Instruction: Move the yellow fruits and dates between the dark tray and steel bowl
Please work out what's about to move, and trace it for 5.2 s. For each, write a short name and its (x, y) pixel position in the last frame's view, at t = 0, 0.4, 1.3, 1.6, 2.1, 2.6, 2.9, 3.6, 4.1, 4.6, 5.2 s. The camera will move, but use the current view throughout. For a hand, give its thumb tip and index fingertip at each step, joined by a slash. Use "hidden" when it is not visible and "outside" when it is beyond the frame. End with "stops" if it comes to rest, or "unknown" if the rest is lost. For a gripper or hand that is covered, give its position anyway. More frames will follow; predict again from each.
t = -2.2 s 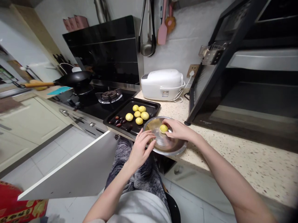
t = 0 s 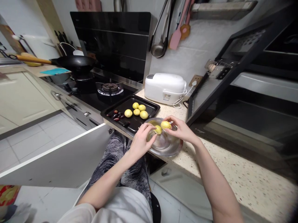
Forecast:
yellow fruit: (166, 125) (167, 133) (165, 136) stops
yellow fruit: (144, 115) (144, 115) (144, 115) (145, 114) (146, 113) (161, 132) (164, 137) (165, 144) stops
yellow fruit: (128, 113) (128, 113) (128, 113) (128, 113) (128, 113) (128, 113) (128, 113) (128, 113) (130, 114) (132, 114) (158, 130)
left hand: (156, 134)/(158, 131) (158, 142)/(161, 139) (141, 116)/(149, 111) (142, 118)/(149, 113) (148, 117)/(148, 109) (162, 136)/(163, 126) (160, 141)/(162, 133) (161, 147)/(163, 146) (138, 120)/(137, 111) (132, 118)/(134, 111) (161, 135)/(163, 126)
right hand: (165, 130)/(163, 123) (168, 137)/(163, 131) (165, 135)/(164, 132) (165, 134)/(164, 132) (165, 127)/(163, 127) (158, 137)/(156, 126) (164, 143)/(159, 132) (166, 149)/(160, 139) (164, 129)/(164, 130) (164, 128)/(163, 130) (160, 132)/(157, 124)

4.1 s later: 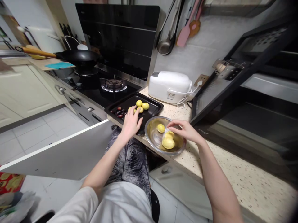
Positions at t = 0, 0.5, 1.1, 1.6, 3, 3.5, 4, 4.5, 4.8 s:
yellow fruit: (134, 111) (136, 112) (163, 129) (160, 132) stops
yellow fruit: (140, 110) (140, 110) (140, 110) (140, 110) (142, 111) (142, 113) (158, 133) (157, 140) (158, 140)
left hand: (142, 118)/(141, 108) (135, 116)/(138, 109) (164, 134)/(168, 125) (159, 138)/(163, 135) (140, 115)/(142, 109) (142, 116)/(142, 109) (161, 138)/(160, 130) (158, 142)/(158, 137) (160, 138)/(160, 134)
right hand: (168, 128)/(168, 129) (167, 127)/(167, 129) (164, 131)/(161, 122) (159, 137)/(157, 128) (162, 129)/(161, 131) (163, 128)/(161, 130) stops

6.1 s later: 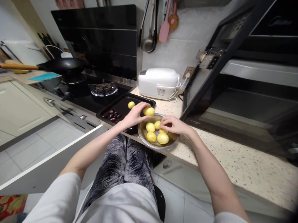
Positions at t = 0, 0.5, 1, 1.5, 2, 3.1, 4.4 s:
yellow fruit: (149, 111) (157, 127) (158, 128) (158, 129) (158, 129) (158, 129) hidden
yellow fruit: (131, 105) (131, 105) (131, 105) (131, 105) hidden (157, 119) (160, 126)
left hand: (150, 116)/(151, 109) (156, 133)/(161, 122) (155, 134)/(159, 124) (154, 131)/(160, 120) (135, 112)/(139, 104) (159, 124)/(162, 113) (158, 133)/(161, 128)
right hand: (159, 127)/(159, 131) (162, 127)/(161, 130) (163, 126)/(155, 123) (161, 132)/(156, 125) (158, 127)/(156, 123) (158, 123)/(156, 116) (162, 122)/(161, 123)

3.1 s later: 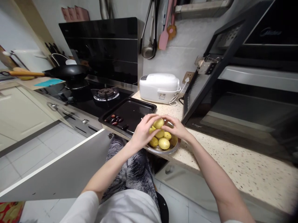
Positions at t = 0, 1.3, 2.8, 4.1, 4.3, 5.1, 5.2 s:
yellow fruit: (159, 123) (161, 129) (159, 133) stops
left hand: (160, 128)/(163, 117) (160, 137)/(162, 132) (150, 135)/(155, 127) (126, 127)/(124, 119) (127, 126)/(128, 119) (135, 115)/(137, 114) (141, 117)/(143, 115)
right hand: (160, 127)/(157, 119) (164, 126)/(162, 127) (162, 122)/(163, 126) (162, 121)/(162, 125) stops

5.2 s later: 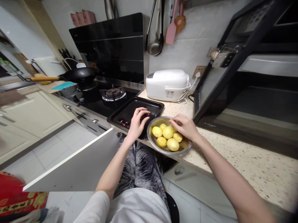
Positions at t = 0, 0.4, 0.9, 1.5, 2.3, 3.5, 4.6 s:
dark red date: hidden (164, 126) (169, 120) (168, 125) hidden hidden hidden
left hand: (148, 117)/(150, 114) (165, 128)/(169, 123) (155, 127)/(161, 126) (155, 133)/(160, 130) (160, 135)/(161, 127) (157, 135)/(161, 130) (156, 136)/(161, 130)
right hand: (171, 121)/(170, 124) (167, 126)/(166, 124) (172, 121)/(170, 120) (174, 125)/(168, 125) (163, 131)/(163, 129) (165, 127)/(165, 127) (165, 125)/(163, 127)

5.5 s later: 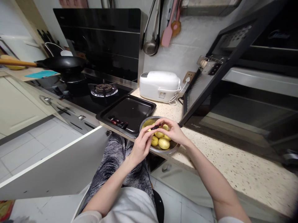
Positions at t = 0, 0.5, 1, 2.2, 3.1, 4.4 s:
dark red date: hidden hidden (147, 136) (160, 134) (158, 138) (158, 138)
left hand: (151, 138)/(158, 130) (148, 141)/(156, 136) (150, 139)/(149, 131) (155, 137)/(151, 126) (127, 125)/(126, 122) (136, 114)/(139, 114)
right hand: (156, 129)/(156, 126) (155, 135)/(155, 132) (156, 133)/(155, 131) (161, 133)/(160, 131) (160, 130)/(160, 131) (160, 126)/(159, 127)

